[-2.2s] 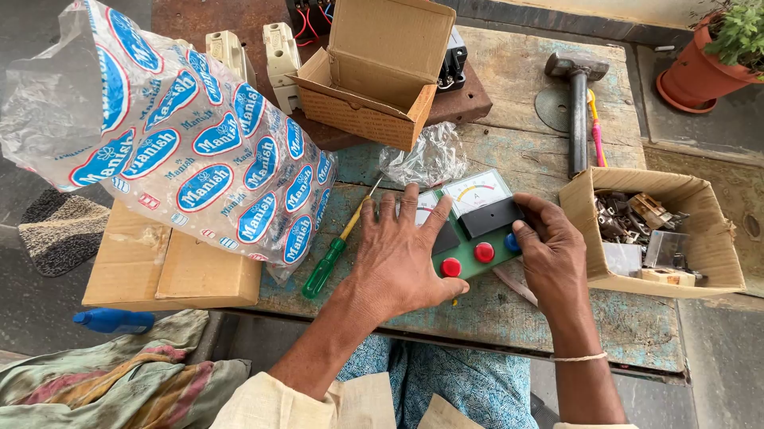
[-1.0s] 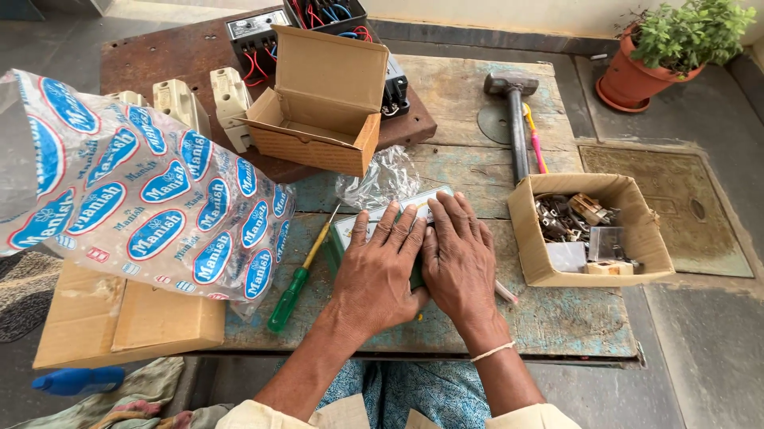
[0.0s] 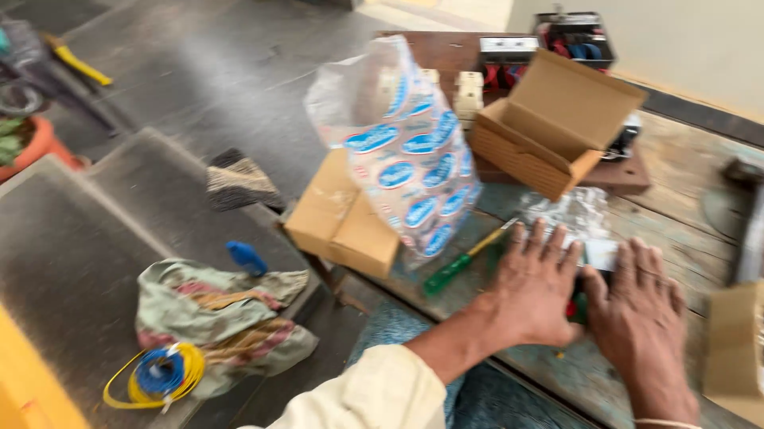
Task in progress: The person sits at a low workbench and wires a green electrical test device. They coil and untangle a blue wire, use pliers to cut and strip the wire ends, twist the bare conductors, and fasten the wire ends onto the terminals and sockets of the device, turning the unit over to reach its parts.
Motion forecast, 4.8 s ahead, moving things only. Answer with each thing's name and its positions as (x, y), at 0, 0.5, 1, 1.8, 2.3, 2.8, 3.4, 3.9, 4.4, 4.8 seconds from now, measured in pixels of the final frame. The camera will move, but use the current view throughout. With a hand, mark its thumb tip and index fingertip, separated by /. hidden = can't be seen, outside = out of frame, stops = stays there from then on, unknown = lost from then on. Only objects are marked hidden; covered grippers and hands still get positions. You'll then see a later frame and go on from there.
coil of blue wire with red tape: (160, 371) (160, 371) (160, 371) (160, 371) (160, 371) (171, 400) (103, 376) (283, 261) (648, 344) (727, 350)
left hand: (581, 330)/(572, 238) (595, 318)/(589, 249) (553, 320)/(544, 255) (235, 353)/(189, 321) (207, 391)/(190, 382) (250, 386)/(237, 380) (212, 358)/(205, 344) (361, 304)/(340, 227) (631, 308)/(638, 287) (677, 289)/(674, 281)
right hand: (590, 270)/(629, 241) (598, 278)/(600, 245) (542, 286)/(541, 256) (211, 350)/(196, 319) (183, 400)/(162, 375) (193, 396)/(172, 377) (233, 361)/(209, 339) (359, 301)/(374, 235) (712, 367)/(700, 301) (723, 331)/(741, 306)

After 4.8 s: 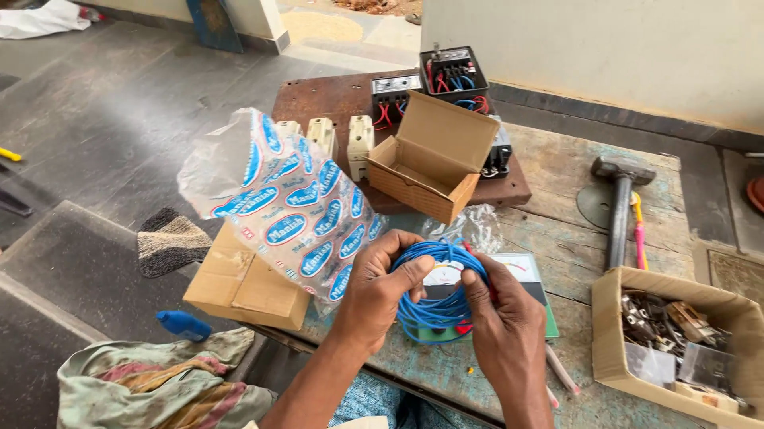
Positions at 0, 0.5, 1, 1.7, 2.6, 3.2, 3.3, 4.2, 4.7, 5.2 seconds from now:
coil of blue wire with red tape: (439, 290) (420, 283) (457, 270) (484, 340) outside outside outside outside outside outside
left hand: (427, 258)/(428, 253) (395, 257)/(403, 255) (414, 237)/(425, 226) (438, 290)/(448, 274) (597, 389)/(605, 375) (626, 417)/(632, 403) (639, 424)/(640, 410) outside outside outside
right hand: (465, 275)/(473, 254) (434, 259)/(432, 256) (479, 239)/(469, 237) (508, 309)/(494, 287) outside outside outside outside outside outside

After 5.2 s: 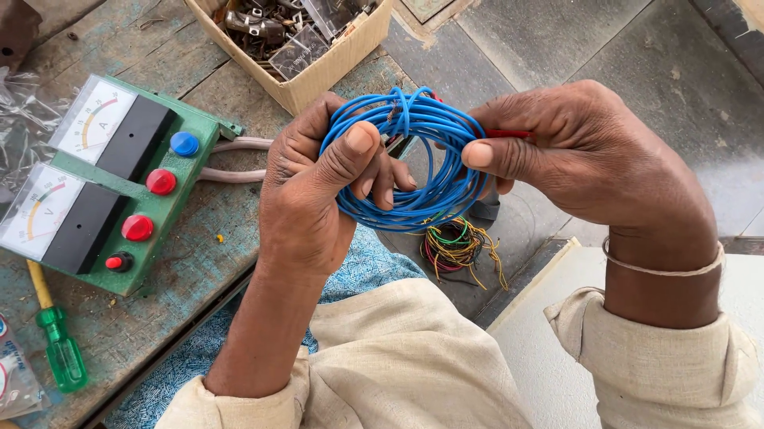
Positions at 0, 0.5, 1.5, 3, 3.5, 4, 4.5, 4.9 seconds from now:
coil of blue wire with red tape: (403, 160) (397, 148) (447, 182) (407, 181) (204, 218) outside outside (0, 327)
left hand: (359, 130)/(363, 151) (354, 112)/(364, 113) (431, 146)/(436, 123) (405, 171)/(388, 129) (183, 210)/(167, 168) outside outside outside
right hand: (468, 164)/(453, 143) (446, 176)/(439, 127) (491, 194)/(488, 170) (455, 171)/(449, 142) (241, 174)/(219, 125) outside/(13, 186) outside outside

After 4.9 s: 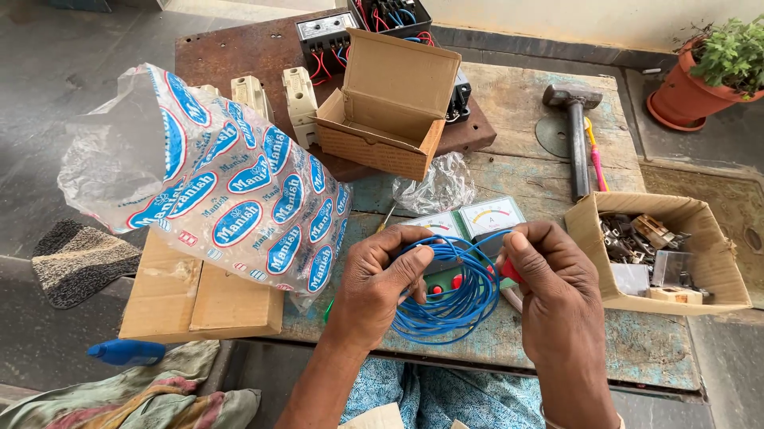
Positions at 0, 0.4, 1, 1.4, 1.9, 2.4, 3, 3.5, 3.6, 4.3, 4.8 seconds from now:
coil of blue wire with red tape: (444, 290) (442, 296) (431, 278) (437, 277) (430, 252) (432, 254) (422, 270) (393, 259) (394, 256) (386, 248) (389, 246)
left hand: (428, 253)/(440, 242) (434, 254)/(448, 241) (401, 228)/(414, 227) (409, 235)/(427, 230) (393, 230)/(408, 205) (396, 228)/(412, 204) (381, 247)/(403, 225) (349, 236)/(362, 223) (345, 235)/(360, 221) (338, 230)/(348, 214) (338, 228)/(350, 211)
right hand: (515, 239)/(505, 243) (483, 257)/(473, 253) (506, 243)/(484, 249) (523, 242)/(503, 258) (439, 276)/(448, 251) (435, 268)/(440, 250) (477, 239)/(474, 222) (585, 216)/(566, 220) (583, 219)/(567, 219) (572, 231)/(585, 211) (530, 244)/(535, 206)

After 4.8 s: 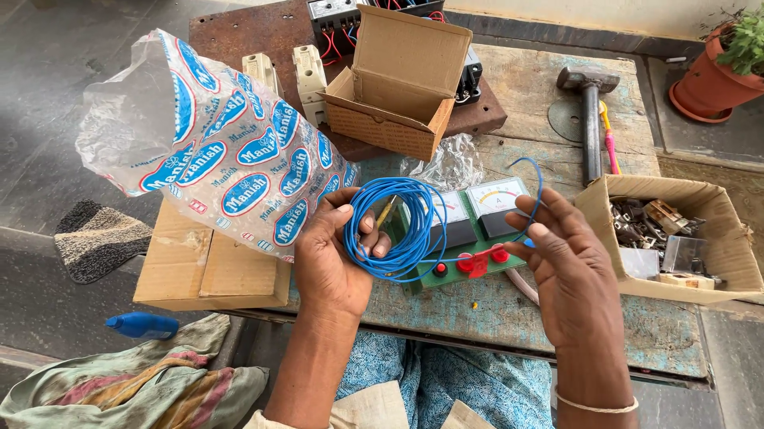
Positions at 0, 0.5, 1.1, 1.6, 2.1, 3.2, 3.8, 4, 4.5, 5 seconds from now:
coil of blue wire with red tape: (394, 229) (422, 220) (385, 206) (315, 195) (371, 242) (368, 243) (366, 243) (370, 244) (371, 241) (364, 242)
pliers with pale pink handles: (522, 282) (522, 282) (522, 282) (522, 282) (522, 282) hidden (522, 277) (523, 280) (568, 323) (572, 247)
left hand: (343, 211)/(355, 194) (388, 210)/(391, 188) (357, 203)/(346, 174) (281, 209)/(268, 167) (347, 238)/(359, 194) (481, 244)/(480, 241) (482, 239)/(469, 230) (480, 279)/(477, 236) (477, 285)/(480, 246) (441, 224)/(451, 227)
right hand: (538, 228)/(544, 189) (413, 258)/(424, 230) (397, 278)/(409, 255) (558, 212)/(547, 205) (559, 201)/(556, 188) (557, 184)/(532, 191) (512, 299)/(543, 270) (515, 295)/(548, 271) (616, 394)/(617, 360) (535, 318)/(515, 291)

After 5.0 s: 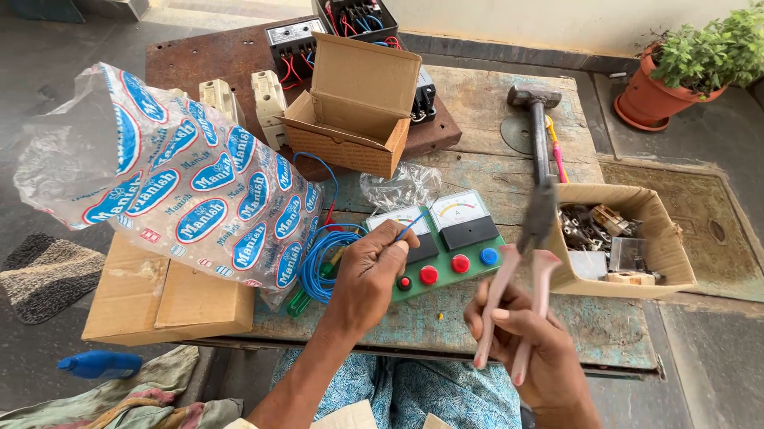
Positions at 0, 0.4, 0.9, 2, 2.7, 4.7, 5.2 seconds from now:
coil of blue wire with red tape: (332, 265) (321, 261) (320, 268) (315, 271) (302, 288) (388, 250) (297, 159)
pliers with pale pink handles: (528, 262) (461, 300) (450, 281) (436, 285) (444, 308) hidden hidden
left hand: (406, 245)/(415, 248) (395, 233)/(411, 231) (401, 243)/(407, 230) (403, 248)/(405, 237) (422, 261)/(422, 253) (396, 200)/(403, 194) (315, 160)/(324, 162)
right hand: (498, 332)/(480, 307) (462, 361)/(451, 308) (445, 339)/(446, 281) (426, 339)/(427, 285) (465, 238)/(423, 222) (386, 267)/(401, 273) (295, 241)/(324, 264)

